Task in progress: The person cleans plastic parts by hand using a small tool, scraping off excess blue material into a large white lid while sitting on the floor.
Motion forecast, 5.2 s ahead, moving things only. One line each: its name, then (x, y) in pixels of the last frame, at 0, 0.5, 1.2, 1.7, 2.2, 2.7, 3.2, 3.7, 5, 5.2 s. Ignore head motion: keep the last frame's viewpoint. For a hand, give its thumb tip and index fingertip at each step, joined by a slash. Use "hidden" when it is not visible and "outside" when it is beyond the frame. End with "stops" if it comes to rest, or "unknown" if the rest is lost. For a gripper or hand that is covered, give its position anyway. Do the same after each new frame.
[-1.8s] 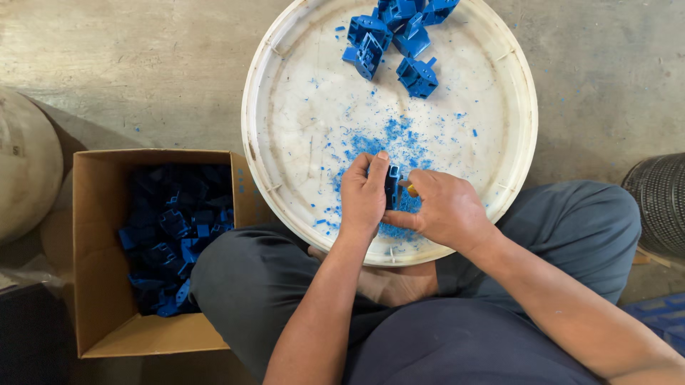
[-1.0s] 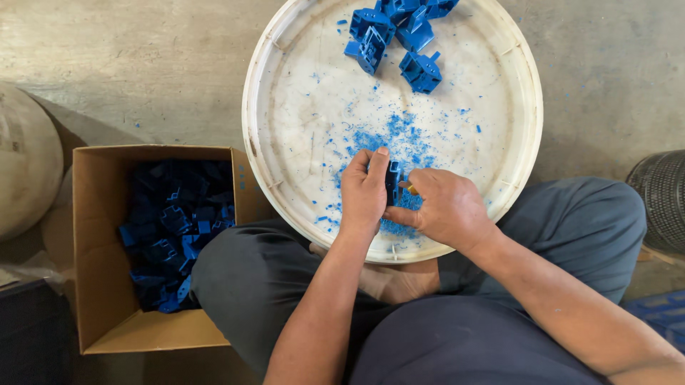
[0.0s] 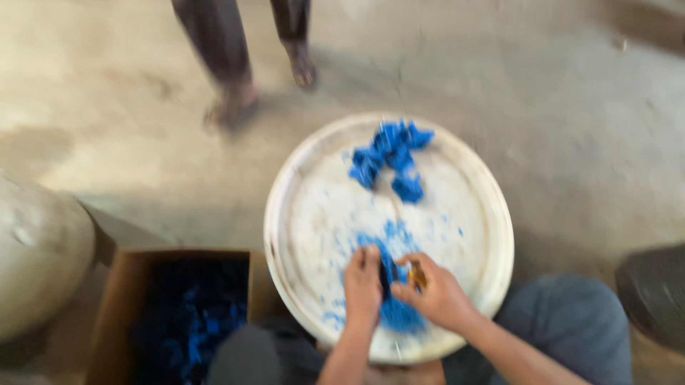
blue plastic part: (385, 273) (401, 275) (404, 244) (408, 235) (404, 244) (399, 255) (397, 260) (393, 263) (389, 274) (390, 272)
yellow-handled scraping tool: (417, 276) (418, 254) (460, 242) (450, 247) (437, 253) (421, 261) (419, 270) (414, 285) (425, 289) (419, 274)
left hand: (372, 249)/(380, 260) (407, 262)/(406, 266) (411, 232)/(409, 239) (406, 224)/(408, 235) (414, 232)/(416, 233) (384, 246)/(386, 247) (384, 252)/(382, 250) (377, 250)/(379, 251) (376, 246)/(381, 261) (380, 245)/(381, 254)
right hand: (393, 291)/(400, 265) (409, 256)/(410, 250) (453, 223)/(446, 221) (437, 222)/(436, 218) (421, 253)/(426, 240) (404, 281)/(421, 263) (399, 278)/(422, 278) (400, 289)/(417, 292) (409, 299)/(412, 287) (398, 299)/(409, 271)

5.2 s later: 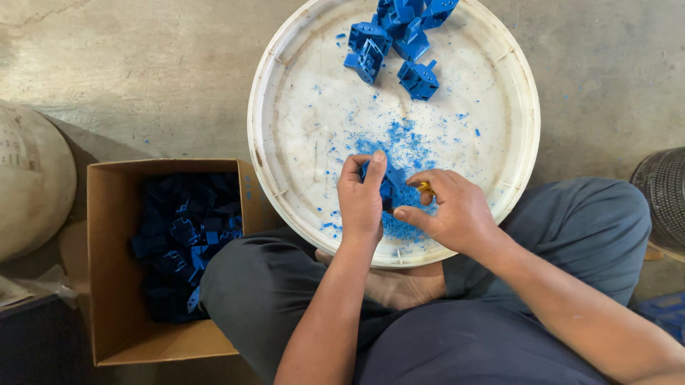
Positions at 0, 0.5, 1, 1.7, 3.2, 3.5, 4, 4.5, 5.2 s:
blue plastic part: (390, 185) (390, 185) (389, 185) (391, 188) (397, 195) (399, 183) (396, 196) (400, 200) (402, 208)
yellow-handled scraping tool: (424, 187) (418, 189) (414, 188) (417, 192) (419, 210) (429, 193) (423, 193) (416, 193) (414, 200)
left hand: (378, 153)/(379, 164) (385, 153)/(380, 170) (385, 152)/(379, 171) (390, 157)/(384, 175) (398, 159)/(391, 170) (390, 155)/(389, 152) (388, 160)/(390, 157) (394, 163)/(389, 159) (400, 169)/(392, 165)
right hand: (398, 215)/(413, 184) (396, 209)/(419, 193) (393, 209)/(416, 189) (393, 221)/(414, 192) (391, 225)/(422, 212) (409, 200)/(420, 189) (414, 192)/(406, 190) (395, 234)/(412, 196) (391, 240)/(417, 208)

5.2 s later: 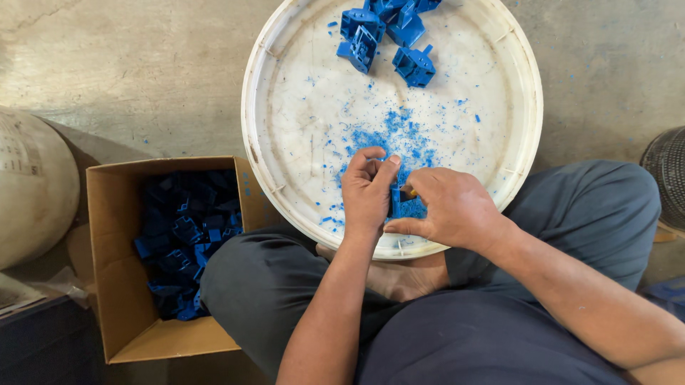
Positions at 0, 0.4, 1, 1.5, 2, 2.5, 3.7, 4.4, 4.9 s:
yellow-handled scraping tool: (411, 191) (411, 196) (412, 193) (409, 203) (408, 197) (404, 208) (405, 211) (423, 178) (420, 184)
left hand: (396, 160)/(388, 156) (397, 162)/(388, 157) (398, 162)/(389, 159) (394, 161)/(384, 159) (396, 160)/(386, 159) (394, 160)/(384, 159) (386, 156)/(377, 157) (385, 157)/(389, 177) (389, 157)/(392, 179)
right hand: (388, 233)/(414, 199) (389, 227)/(417, 202) (389, 223)/(415, 198) (388, 223)/(411, 207) (385, 224)/(411, 203) (386, 222)/(414, 213) (384, 218)/(416, 216) (398, 210)/(420, 179) (392, 219)/(424, 189)

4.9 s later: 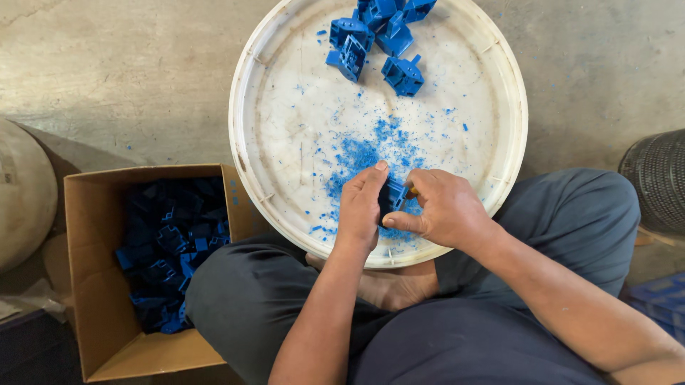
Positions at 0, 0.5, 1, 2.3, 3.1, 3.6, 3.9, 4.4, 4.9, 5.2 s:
blue plastic part: (392, 196) (394, 195) (393, 185) (386, 176) (385, 190) stops
yellow-handled scraping tool: (412, 191) (407, 201) (407, 195) (404, 193) (394, 204) (395, 203) (395, 202) (396, 203) (400, 200) (401, 196)
left hand: (381, 165)/(385, 187) (384, 165)/(390, 189) (386, 161)/(384, 189) (385, 180)/(383, 181) (370, 158)/(373, 181) (370, 157)/(374, 183) stops
right hand: (385, 226)/(416, 197) (383, 222)/(414, 204) (392, 204)/(416, 209) (387, 201)/(419, 208) (398, 203)/(398, 199) (395, 205)/(397, 196) (396, 205)/(398, 196) (396, 206)/(397, 195) (395, 207)/(396, 189) (403, 195)/(401, 187)

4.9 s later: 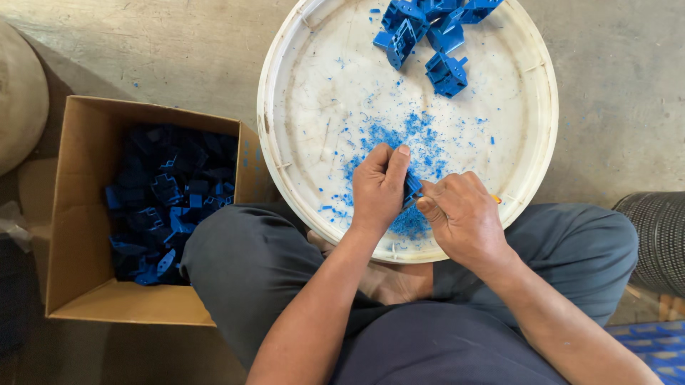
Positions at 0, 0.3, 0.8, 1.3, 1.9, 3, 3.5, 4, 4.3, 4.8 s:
yellow-handled scraping tool: (422, 197) (422, 193) (430, 181) (436, 187) (430, 196) (424, 207) (424, 204) (423, 210) (425, 206) (423, 211)
left hand: (404, 148)/(395, 176) (404, 149)/(396, 177) (414, 149)/(408, 168) (416, 154)/(410, 176) (419, 157)/(411, 178) (409, 149)/(405, 173) (410, 150)/(403, 175) (407, 151)/(401, 174) (408, 151)/(402, 174) (395, 149)/(394, 172)
right hand: (416, 202)/(419, 185) (426, 192)/(421, 185) (433, 192)/(430, 177) (403, 224)/(430, 185) (400, 229)/(429, 197) (395, 221)/(427, 212) (394, 221)/(426, 208) (394, 223)/(426, 215) (394, 222)/(428, 211) (395, 220)/(429, 219)

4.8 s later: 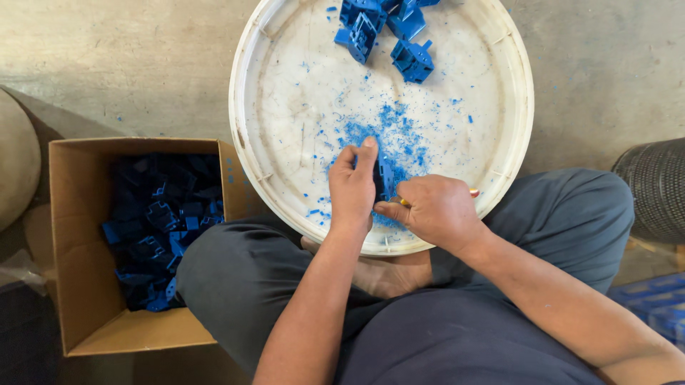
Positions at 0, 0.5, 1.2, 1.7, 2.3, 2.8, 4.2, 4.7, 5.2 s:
yellow-handled scraping tool: (406, 201) (409, 185) (408, 169) (399, 167) (417, 193) (407, 188) (427, 194) (418, 184) (414, 193)
left hand: (370, 142)/(372, 166) (355, 143)/(373, 160) (363, 142)/(371, 164) (381, 147)/(380, 168) (371, 141)/(371, 165) (372, 140)/(374, 163) (384, 144)/(385, 143) (364, 138)/(378, 156) (368, 140)/(377, 165)
right hand: (378, 213)/(413, 207) (382, 194)/(410, 198) (414, 167)/(414, 172) (401, 166)/(412, 167) (400, 201)/(405, 193) (381, 208)/(403, 184) (412, 182)/(413, 194) (392, 207)/(416, 186) (390, 210)/(422, 201)

